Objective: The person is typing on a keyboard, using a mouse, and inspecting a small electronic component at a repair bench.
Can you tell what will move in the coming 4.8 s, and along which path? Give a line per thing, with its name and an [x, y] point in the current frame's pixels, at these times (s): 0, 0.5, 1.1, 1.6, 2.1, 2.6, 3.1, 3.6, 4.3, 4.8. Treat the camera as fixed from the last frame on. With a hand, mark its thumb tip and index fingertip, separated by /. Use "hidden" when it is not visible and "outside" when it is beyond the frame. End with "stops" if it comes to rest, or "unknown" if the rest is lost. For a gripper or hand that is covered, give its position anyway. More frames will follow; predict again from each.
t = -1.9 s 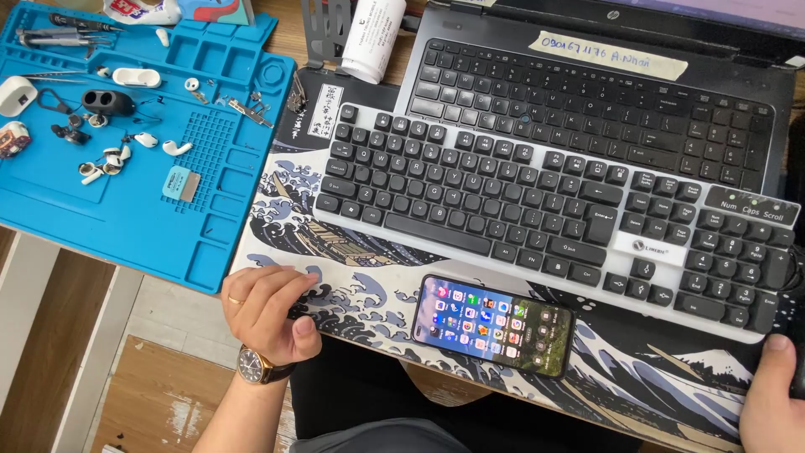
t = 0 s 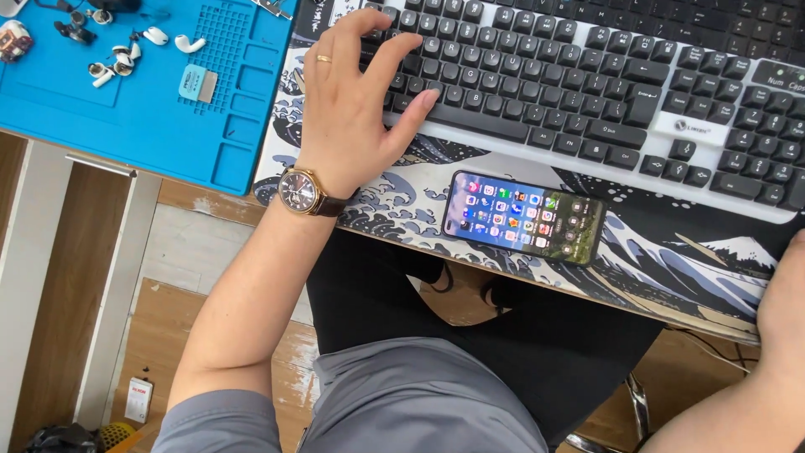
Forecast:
left hand: [428, 87]/[413, 42] [435, 85]/[426, 51] [455, 91]/[444, 61] [445, 84]/[434, 64] [445, 78]/[439, 55] [443, 77]/[439, 55] [432, 66]/[422, 29] [457, 90]/[371, 1] [446, 85]/[440, 56] [448, 86]/[439, 58]

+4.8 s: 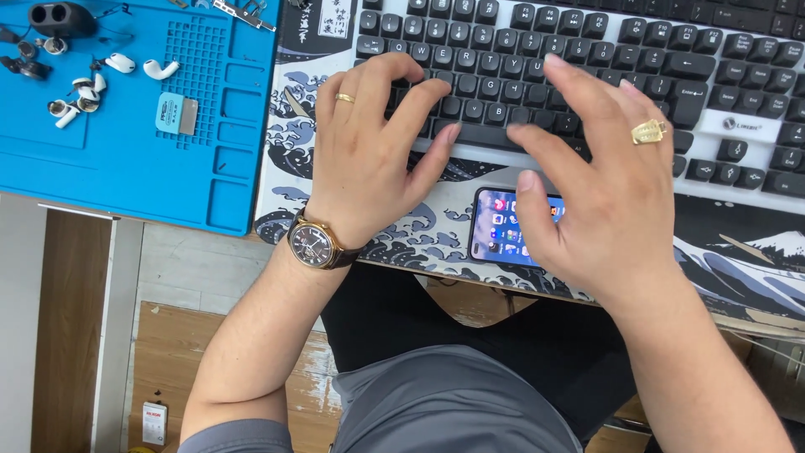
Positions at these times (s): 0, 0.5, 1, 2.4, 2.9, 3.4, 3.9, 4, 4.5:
left hand: [449, 121]/[437, 90] [446, 119]/[436, 89] [452, 123]/[438, 82] [468, 124]/[442, 68] [470, 119]/[440, 67] [476, 138]/[450, 89] [491, 154]/[477, 95] [479, 141]/[453, 86] [463, 135]/[436, 85]
right hand: [527, 166]/[514, 134] [595, 117]/[610, 91] [544, 169]/[538, 139] unknown

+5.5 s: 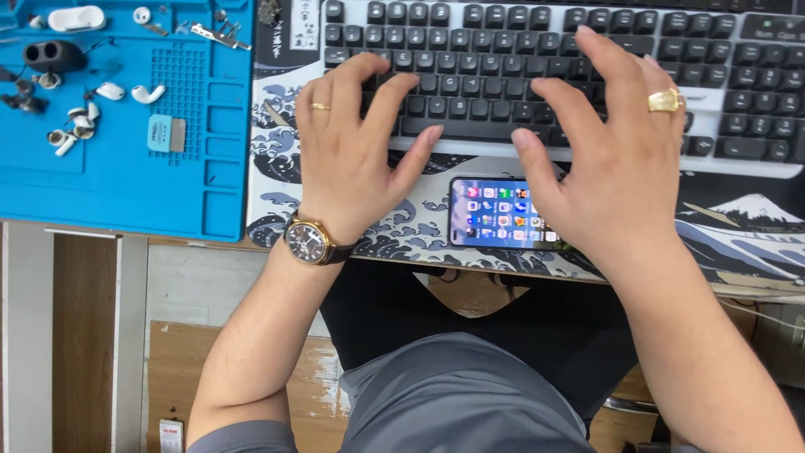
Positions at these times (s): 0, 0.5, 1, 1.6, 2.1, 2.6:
left hand: [433, 123]/[409, 82] [429, 123]/[404, 84] [426, 121]/[407, 81] [446, 132]/[415, 73] [447, 133]/[419, 77] [457, 140]/[441, 70]
right hand: [523, 123]/[543, 80] [492, 152]/[501, 125] [449, 133]/[470, 80] [505, 118]/[548, 75] [495, 132]/[512, 98] [493, 131]/[507, 92]

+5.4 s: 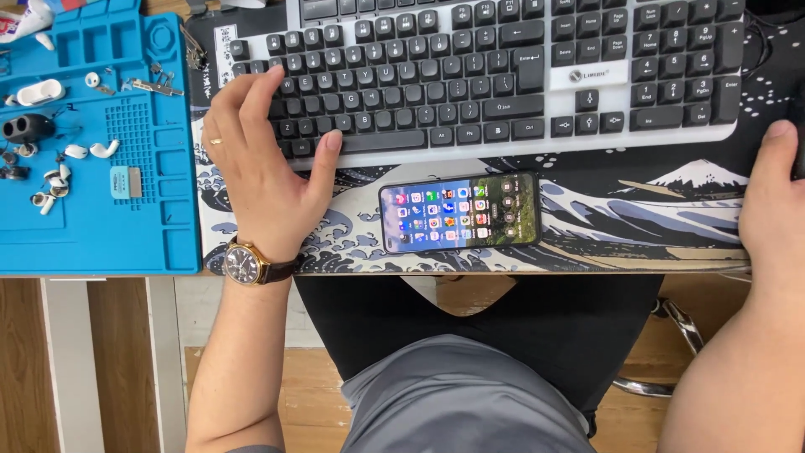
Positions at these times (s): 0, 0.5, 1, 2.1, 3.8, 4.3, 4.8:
left hand: [331, 131]/[280, 74] [330, 132]/[279, 76] [329, 136]/[279, 79] [322, 138]/[278, 84] [332, 135]/[290, 84] [307, 155]/[280, 87] [293, 173]/[268, 93]

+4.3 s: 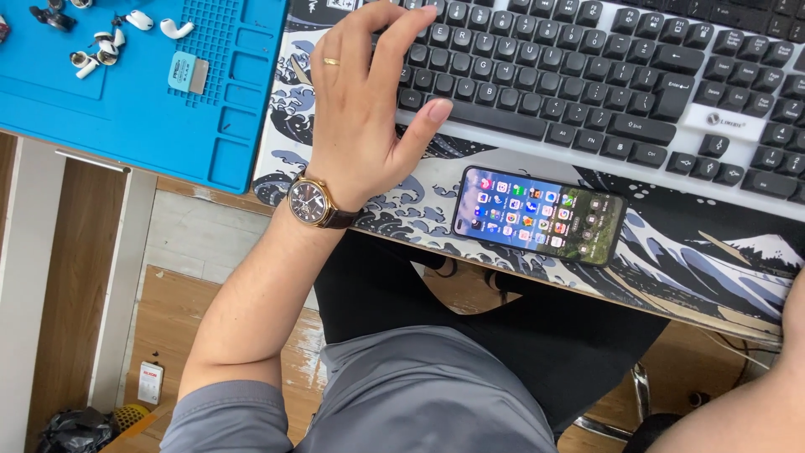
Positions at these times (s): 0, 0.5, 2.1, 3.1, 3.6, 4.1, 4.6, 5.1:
left hand: [440, 100]/[430, 17] [423, 113]/[416, 19] [432, 99]/[421, 20] unknown

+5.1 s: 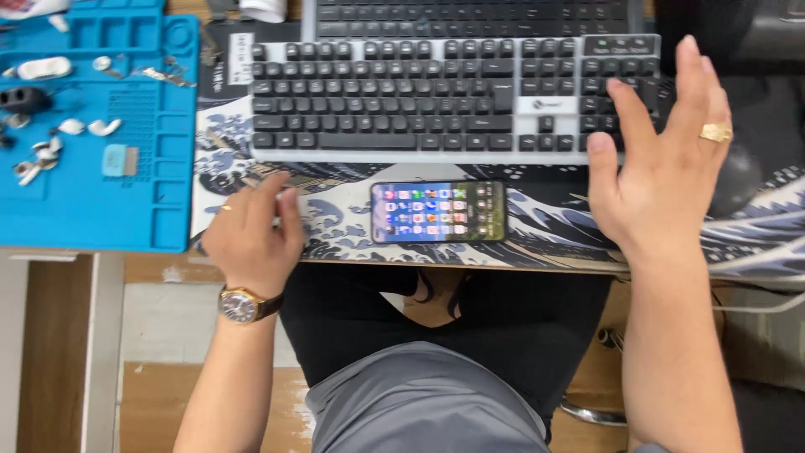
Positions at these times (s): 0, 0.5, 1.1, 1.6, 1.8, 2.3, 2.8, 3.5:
left hand: [283, 190]/[282, 175] [289, 222]/[270, 174] [305, 214]/[274, 160] [300, 204]/[269, 161] [298, 204]/[269, 162] [292, 202]/[267, 163] stops
right hand: [607, 128]/[618, 88] [635, 144]/[648, 117] [620, 141]/[623, 116] [624, 116]/[623, 83] [615, 138]/[629, 95] [606, 136]/[643, 94] [610, 140]/[633, 105] [643, 137]/[635, 116]

